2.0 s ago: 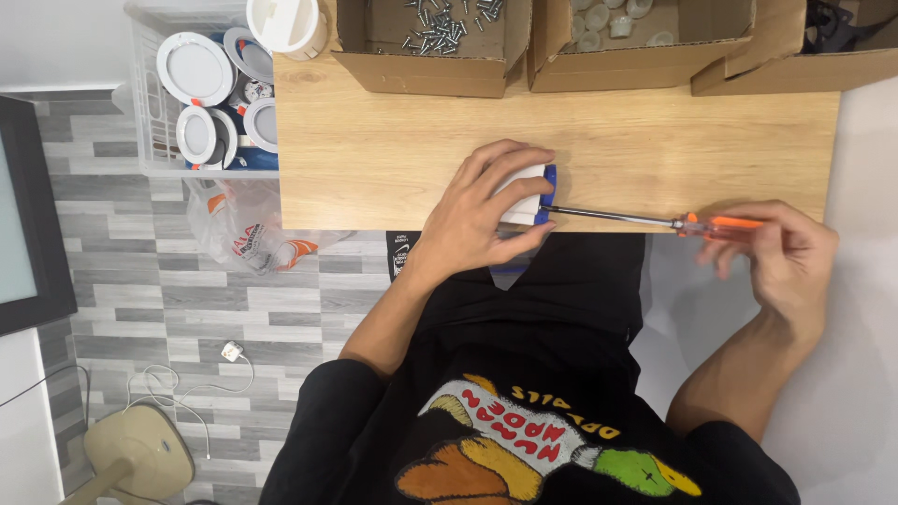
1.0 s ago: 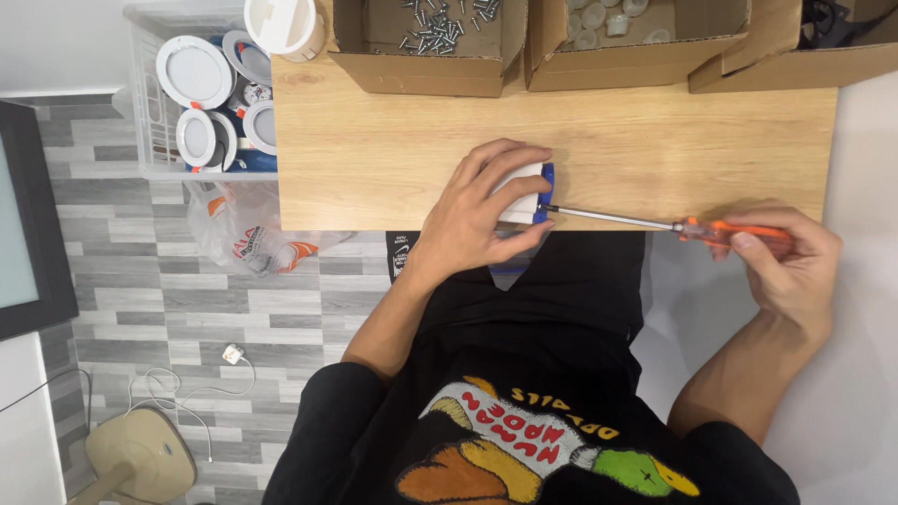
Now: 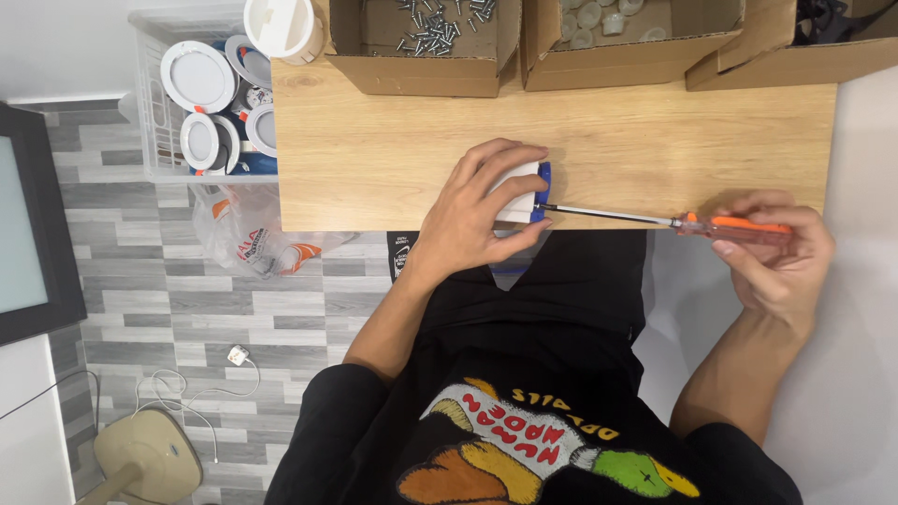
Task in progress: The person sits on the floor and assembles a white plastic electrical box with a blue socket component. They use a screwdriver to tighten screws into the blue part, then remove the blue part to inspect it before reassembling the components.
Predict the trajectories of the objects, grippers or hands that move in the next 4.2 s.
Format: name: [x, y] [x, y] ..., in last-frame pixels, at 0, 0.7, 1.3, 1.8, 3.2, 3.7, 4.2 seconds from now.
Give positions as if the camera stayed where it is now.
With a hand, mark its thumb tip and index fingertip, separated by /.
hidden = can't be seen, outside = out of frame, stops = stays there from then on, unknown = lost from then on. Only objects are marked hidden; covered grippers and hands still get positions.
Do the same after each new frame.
orange-handled screwdriver: [672, 222] [675, 221] [675, 226] [671, 232] [698, 228] [702, 228] [714, 224]
left hand: [550, 218]/[543, 190] [550, 217]/[544, 190] [550, 217]/[543, 189] [549, 216]/[543, 188] [552, 226]/[553, 195] [489, 126]/[494, 129] [521, 152]/[508, 122]
right hand: [715, 249]/[754, 221] [720, 244]/[734, 239] [727, 241]/[732, 228] [738, 232]/[719, 223] [751, 257]/[765, 246] [755, 259]/[772, 249] [767, 264]/[783, 245]

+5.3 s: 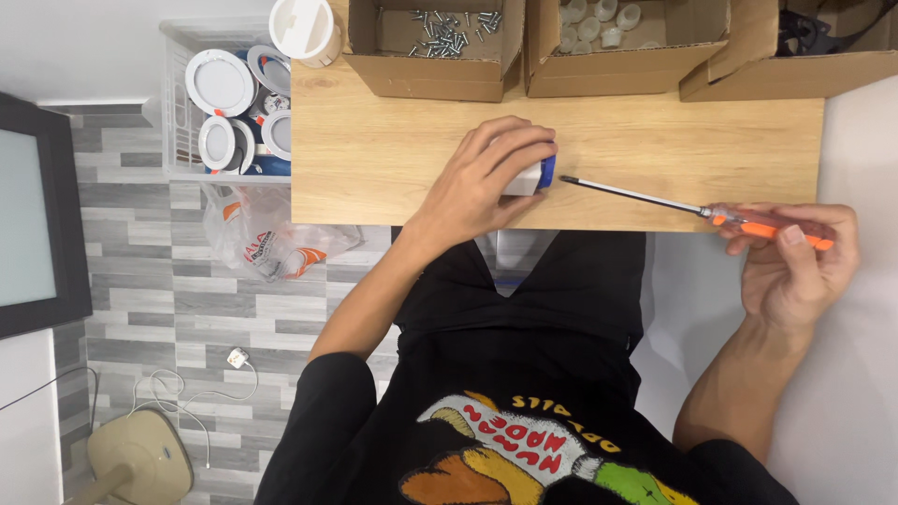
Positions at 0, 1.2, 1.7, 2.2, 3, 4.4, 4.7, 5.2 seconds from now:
orange-handled screwdriver: [700, 212] [677, 221] stops
right hand: [787, 223]/[785, 218] [762, 216]/[746, 240] [737, 237]/[751, 218] [725, 241]/[749, 217] [717, 236]/[756, 217] [728, 229]/[724, 217] [711, 236]/[734, 225] [731, 224]/[732, 213]

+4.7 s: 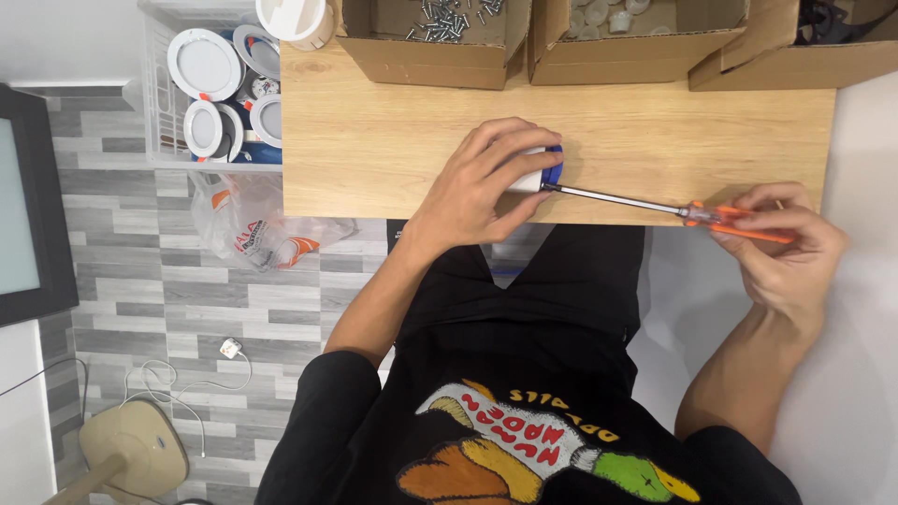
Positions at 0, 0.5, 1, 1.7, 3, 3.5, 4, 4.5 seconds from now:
right hand: [713, 232]/[737, 222] [734, 221]/[735, 209] [732, 229]/[732, 205] [723, 236]/[760, 214] [734, 226]/[754, 211] [741, 216]/[721, 215] [725, 232]/[760, 196] [725, 238]/[753, 227]

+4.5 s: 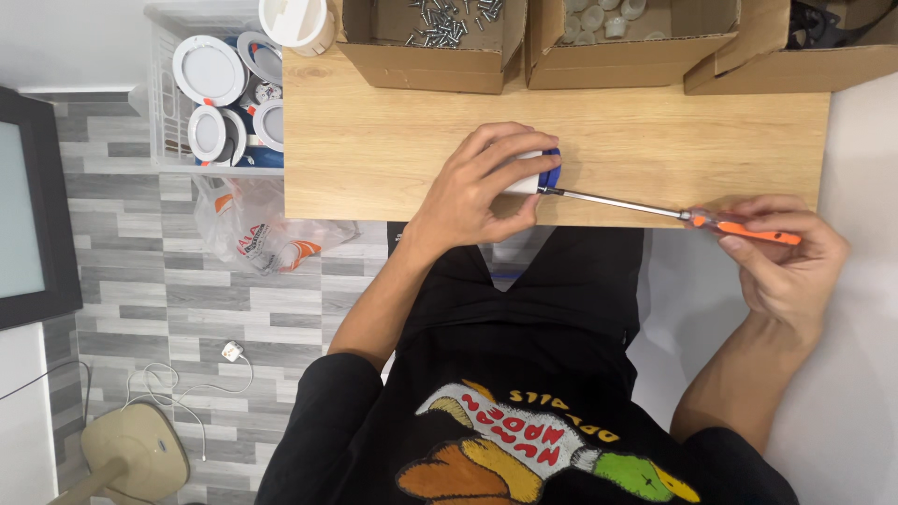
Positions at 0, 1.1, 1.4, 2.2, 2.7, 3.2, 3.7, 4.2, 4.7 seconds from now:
orange-handled screwdriver: [681, 215] [691, 220] [705, 217] [704, 217] [723, 207] [714, 207] [696, 215] [687, 213] [681, 213]
left hand: [537, 186]/[557, 162] [538, 188]/[553, 163] [541, 198]/[553, 167] [487, 29]/[481, 20] [554, 208]/[556, 132] [552, 186]/[553, 140] [556, 194]/[553, 169] stops
right hand: [723, 239]/[751, 229] [727, 246]/[758, 246] [740, 246]/[772, 247] [742, 246]/[775, 243] [797, 227]/[804, 210] [798, 223]/[797, 215] [780, 223]/[778, 216] [771, 217]/[765, 214] [747, 218]/[745, 219]

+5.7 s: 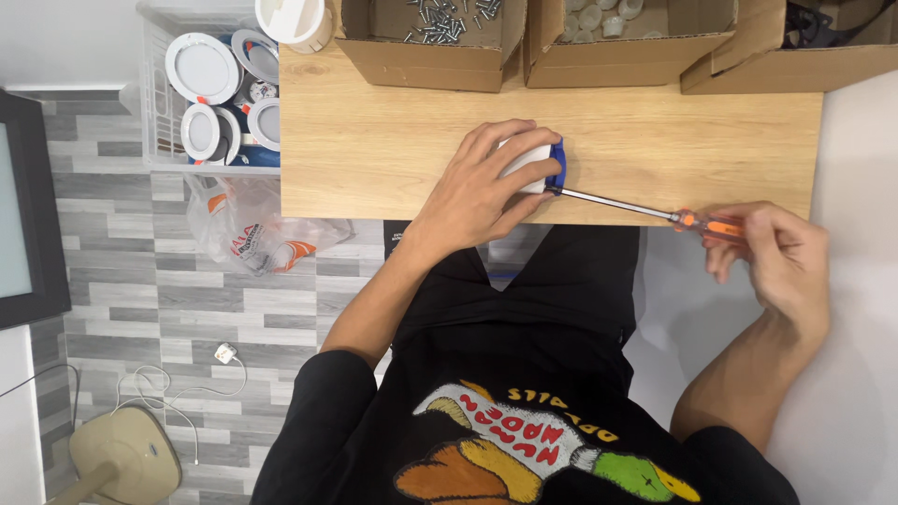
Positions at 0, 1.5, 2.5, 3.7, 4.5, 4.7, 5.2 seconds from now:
right hand: [743, 214]/[718, 214] [727, 233]/[734, 215] [723, 233]/[741, 232] [754, 213]/[735, 197] [726, 234]/[749, 193] [746, 202]/[724, 214] [730, 228]/[764, 215]

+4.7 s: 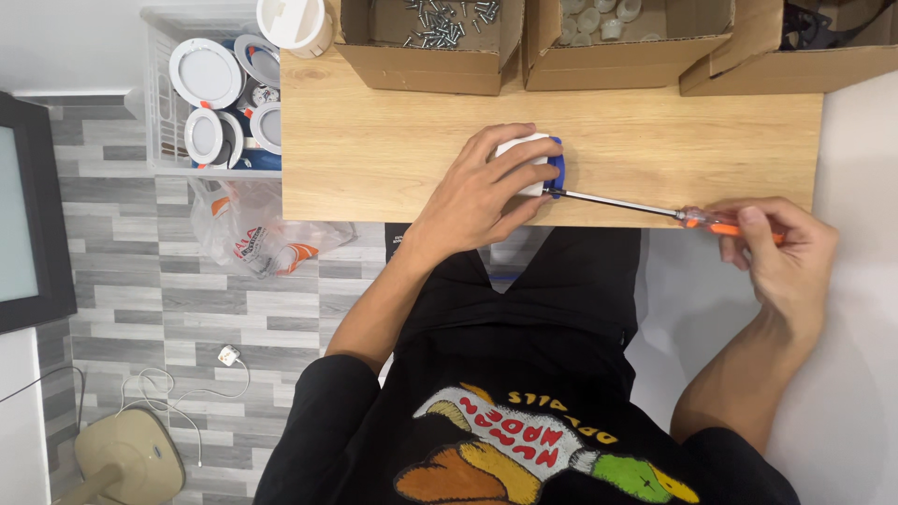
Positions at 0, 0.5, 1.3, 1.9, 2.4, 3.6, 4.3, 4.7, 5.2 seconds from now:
orange-handled screwdriver: [676, 215] [686, 208] [680, 212] [676, 221] [686, 208] [686, 203] [735, 179] [705, 144] [668, 145]
white plastic box with blue socket: [532, 166] [531, 165] [529, 166] [531, 166] [531, 165] [532, 164] [527, 155] stops
small silver screw: [547, 191] [548, 192] [546, 193] [546, 193] [546, 191] [539, 200] [546, 193] [552, 187] [493, 97]
left hand: [548, 193]/[554, 174] [548, 193]/[554, 174] [548, 194]/[554, 175] [549, 194]/[554, 176] [543, 194]/[555, 177] [553, 182]/[552, 172] [544, 174]/[544, 178] [548, 185]/[548, 183] [491, 108]/[482, 92]
right hand: [745, 203]/[724, 215] [730, 229]/[764, 216] [734, 228]/[744, 218] [739, 216]/[721, 220] [726, 240]/[765, 216] [743, 217]/[785, 196] [782, 192]/[834, 189] [756, 163]/[805, 157] [709, 167]/[749, 159]

